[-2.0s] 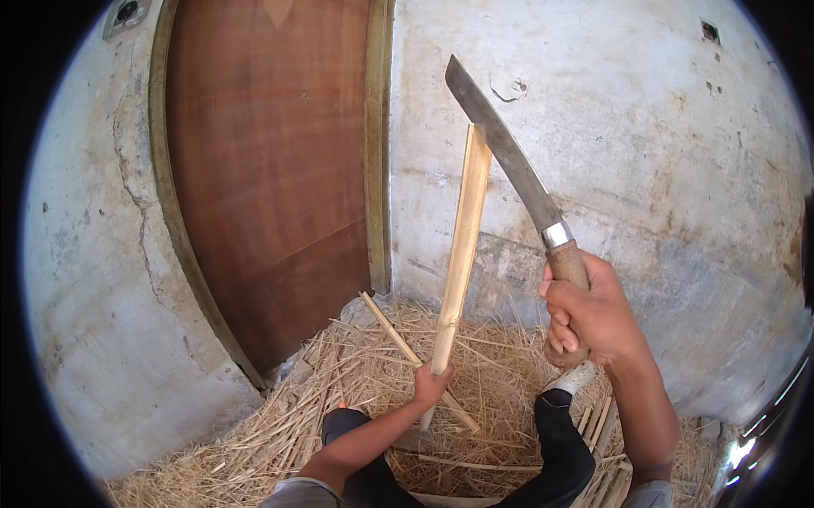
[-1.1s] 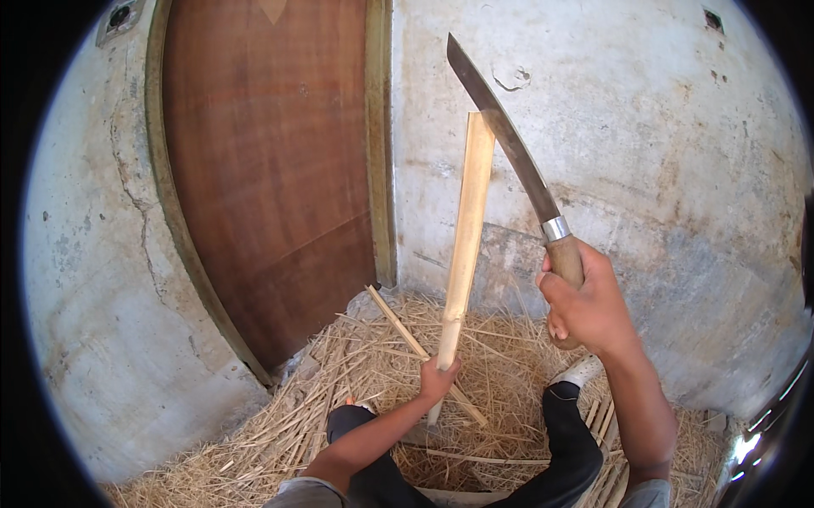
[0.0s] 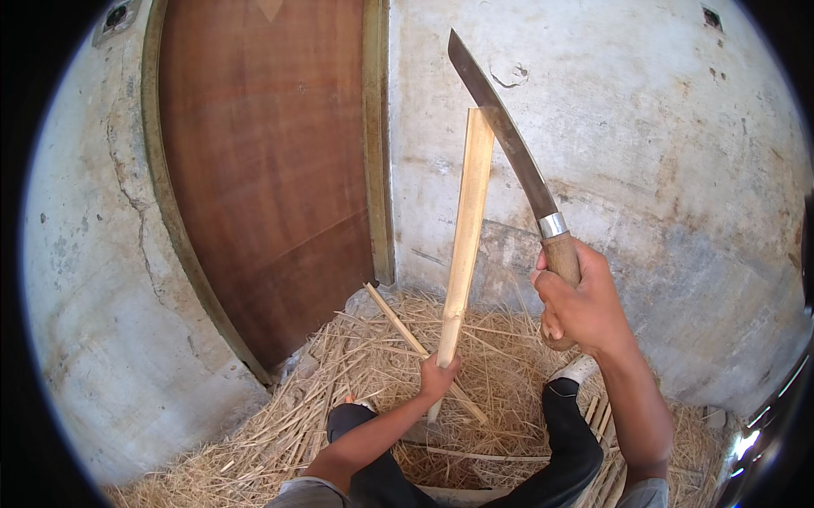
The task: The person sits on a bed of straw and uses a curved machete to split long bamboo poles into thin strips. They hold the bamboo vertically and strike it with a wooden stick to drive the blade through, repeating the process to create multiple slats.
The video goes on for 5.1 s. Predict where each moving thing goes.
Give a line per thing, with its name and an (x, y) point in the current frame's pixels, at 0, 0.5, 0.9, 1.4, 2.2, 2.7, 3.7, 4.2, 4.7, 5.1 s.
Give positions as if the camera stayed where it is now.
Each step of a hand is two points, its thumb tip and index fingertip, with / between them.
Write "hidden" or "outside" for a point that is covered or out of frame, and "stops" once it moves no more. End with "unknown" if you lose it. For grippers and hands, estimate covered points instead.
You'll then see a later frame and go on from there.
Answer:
curved machete: (537, 193) (537, 192) (604, 135) (555, 189) (551, 194) (522, 195) (538, 181) (593, 133) (568, 185) (584, 189)
long wide bamboo slat: (464, 251) (463, 253) (463, 254) (460, 255) (459, 255) (457, 256) (464, 257) (466, 257) (478, 268) (472, 262)
left hand: (459, 356)/(456, 358) (459, 355)/(457, 359) (457, 357)/(455, 360) (457, 356)/(453, 366) (457, 358)/(452, 364) (455, 358)/(454, 360) (457, 361)/(456, 366) (458, 363)/(456, 364) (436, 378)/(403, 304) outside
right hand: (537, 275)/(541, 267) (541, 278)/(545, 269) (572, 241)/(578, 229) (565, 284)/(567, 274) (560, 285)/(562, 275) (535, 281)/(536, 270) (541, 272)/(542, 257) (568, 231)/(572, 222) (583, 279)/(586, 270) (625, 295)/(621, 270)

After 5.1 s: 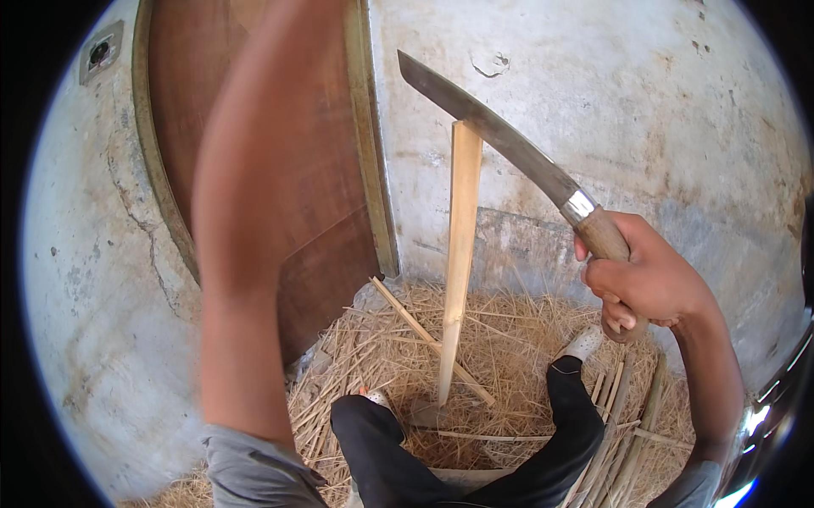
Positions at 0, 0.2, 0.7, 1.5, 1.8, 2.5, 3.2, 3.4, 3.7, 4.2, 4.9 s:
curved machete: (555, 184) (582, 173) (582, 162) (573, 181) (574, 183) (550, 218) (545, 238) (548, 243) (562, 261) (499, 272) (391, 219)
long wide bamboo slat: (459, 254) (491, 254) (492, 247) (479, 254) (466, 258) (479, 259) (478, 251) (480, 251) (484, 264) (476, 308) (457, 259)
left hand: outside (569, 38)/(547, 23) (570, 6)/outside (438, 145)/(437, 129) (428, 153)/(436, 140) (482, 321)/(470, 285) (483, 308)/(481, 319) (484, 310)/(482, 321) (489, 319)/(487, 328) (477, 382)/(451, 310) (338, 297)/(347, 282)
right hand: (597, 278)/(594, 255) (629, 262)/(623, 240) (635, 241)/(629, 221) (628, 239)/(626, 232) (635, 250)/(628, 240) (573, 275)/(579, 268) (577, 292)/(579, 269) (573, 310)/(577, 303) (582, 329)/(585, 321) (503, 310)/(493, 333) (595, 454)/(603, 451)

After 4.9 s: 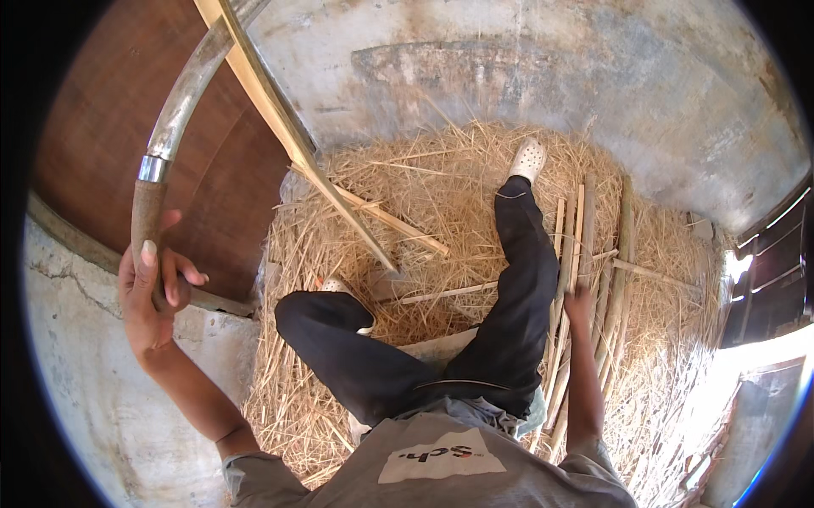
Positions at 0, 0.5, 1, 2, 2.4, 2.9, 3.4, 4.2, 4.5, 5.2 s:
curved machete: (173, 117) (159, 125) (149, 131) (184, 79) (200, 110) (213, 109) (226, 128) (258, 134) (269, 146) (278, 154)
long wide bamboo slat: (273, 112) (265, 104) (254, 121) (266, 114) (264, 120) (273, 126) (272, 120) (299, 116) (306, 115) (313, 113)
thick wooden stick: (584, 273) (584, 273) (580, 306) (678, 80) (464, 136) (624, 56) (722, 46) (773, 157) (448, 162) (483, 152)
left hand: (148, 241)/(168, 212) (136, 226)/(141, 212) (129, 226)/(140, 226) (151, 160)/(141, 152) (163, 174)/(150, 166) (183, 178)/(173, 176) (201, 192)/(189, 186) (225, 203)/(211, 187) (234, 209)/(220, 193) (245, 214)/(234, 195)
right hand: (567, 289)/(575, 284) (553, 357)/(573, 362) (569, 361)/(576, 360) (659, 266)/(677, 244) (624, 343)/(614, 300) (621, 301)/(630, 263) (707, 241)/(724, 208) (709, 220)/(719, 192) (600, 339)/(598, 305) (620, 315)/(620, 271)

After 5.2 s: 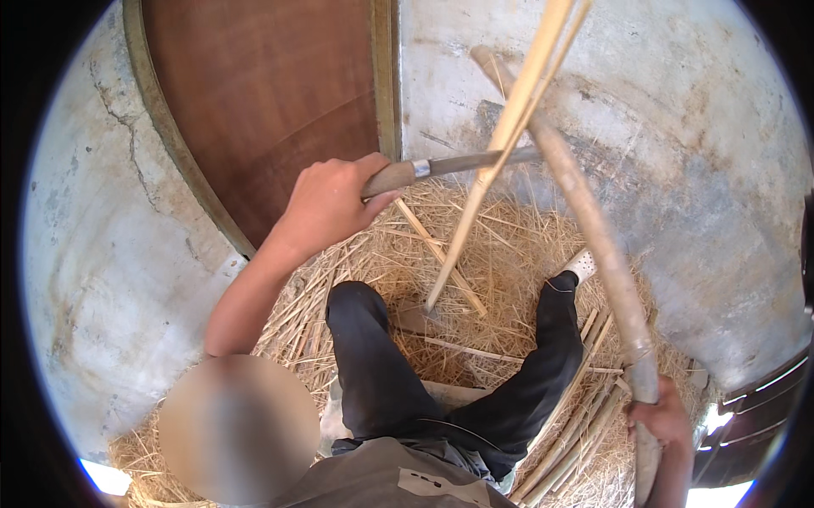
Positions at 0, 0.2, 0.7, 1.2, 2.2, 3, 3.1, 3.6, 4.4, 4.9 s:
curved machete: (449, 165) (452, 169) (439, 163) (448, 166) (475, 237) (473, 271) (479, 271) (460, 270) (445, 288) (444, 286)
long wide bamboo slat: (499, 152) (504, 157) (481, 146) (487, 150) (492, 153) (488, 173) (484, 173) (444, 174) (458, 192) (429, 190)
thick wooden stick: (607, 254) (743, 238) (600, 253) (618, 284) (544, 430) (574, 390) (574, 390) hidden hidden hidden
left hand: (388, 196)/(386, 173) (392, 199)/(389, 176) (379, 196)/(374, 173) (393, 203)/(385, 181) (485, 284)/(474, 287) (454, 297)/(443, 272) (435, 252)/(406, 216) (491, 64)/(479, 52) (504, 53)/(501, 59) (483, 52)/(465, 43)
right hand: (629, 413)/(639, 380) (715, 361)/(726, 340) (622, 400)/(635, 372) (602, 381)/(617, 364) (524, 454)/(534, 459) (459, 315)/(456, 310) (473, 310)/(473, 309) (446, 337)/(447, 328) (436, 314)/(437, 314) (436, 343)/(433, 339)

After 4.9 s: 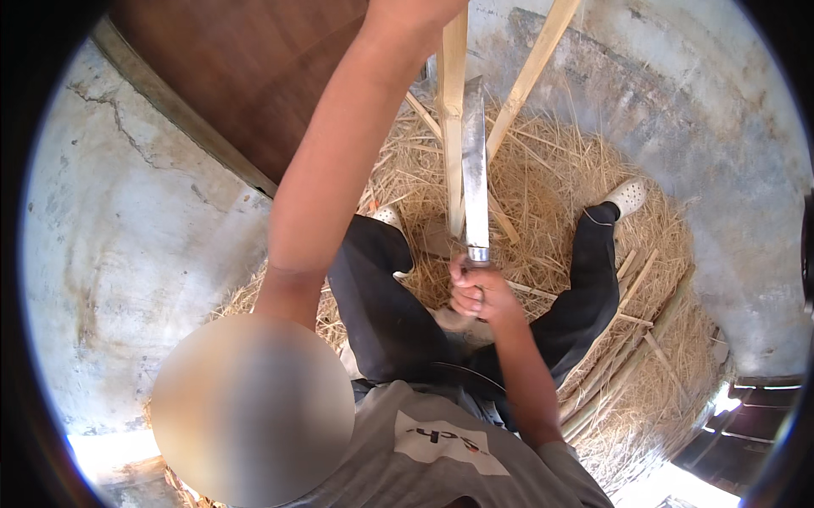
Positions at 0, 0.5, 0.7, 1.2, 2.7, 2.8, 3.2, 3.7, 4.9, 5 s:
curved machete: (476, 213) (493, 204) (496, 201) (488, 216) (472, 219) (470, 214) (460, 221) (442, 198) (420, 155) (420, 155)
long wide bamboo slat: (452, 95) (474, 80) (474, 77) (502, 87) hidden hidden (468, 90) (436, 73) (428, 60) (430, 61)
right hand: (462, 280)/(458, 276) (484, 266)/(479, 256) (489, 262)/(486, 253) (481, 256)/(482, 253) (465, 264)/(466, 265) (468, 254)/(469, 256) (442, 253)/(444, 255) (442, 220)/(427, 231) (554, 397)/(559, 397) (557, 400)/(560, 401)

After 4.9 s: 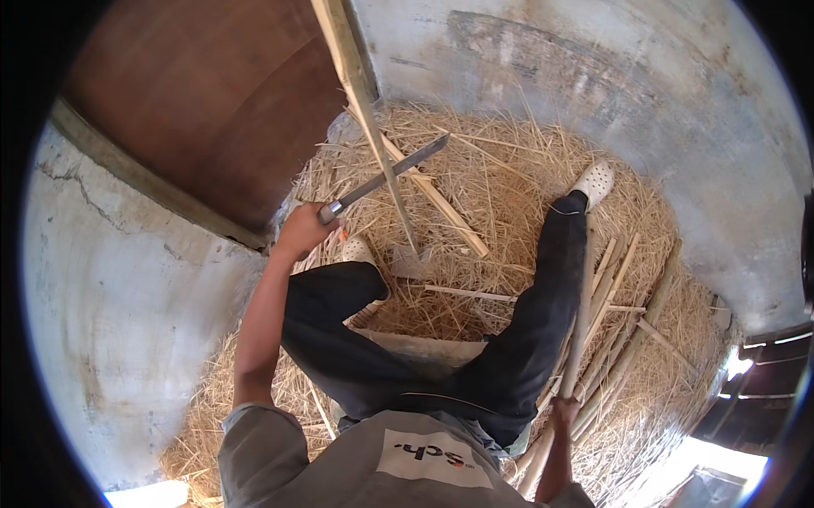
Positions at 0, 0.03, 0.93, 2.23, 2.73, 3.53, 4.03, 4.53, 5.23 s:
curved machete: (366, 188) (366, 188) (371, 211) (395, 220) (392, 231) (396, 236) (392, 242) (400, 239) (390, 251)
long wide bamboo slat: (356, 89) (359, 90) (365, 84) (398, 69) (392, 80) (392, 76) (381, 84) (403, 80) (359, 88)
thick wooden stick: (576, 349) (582, 350) (516, 285) (515, 270) (501, 297) (516, 264) (494, 310) (531, 260) (487, 313)
left hand: (344, 225)/(329, 221) (344, 222)/(329, 220) (345, 236)/(336, 230) (366, 248)/(361, 243) (366, 258)/(361, 252) (368, 268)/(364, 261) (368, 268)/(364, 264) stops
right hand: (555, 400)/(560, 398) (558, 403)/(562, 402) (538, 357)/(546, 353) (539, 356)/(544, 353) (525, 370)/(532, 366) (546, 363)/(550, 353) (515, 375)/(520, 371) (525, 352)/(531, 349) (510, 364)/(518, 362)

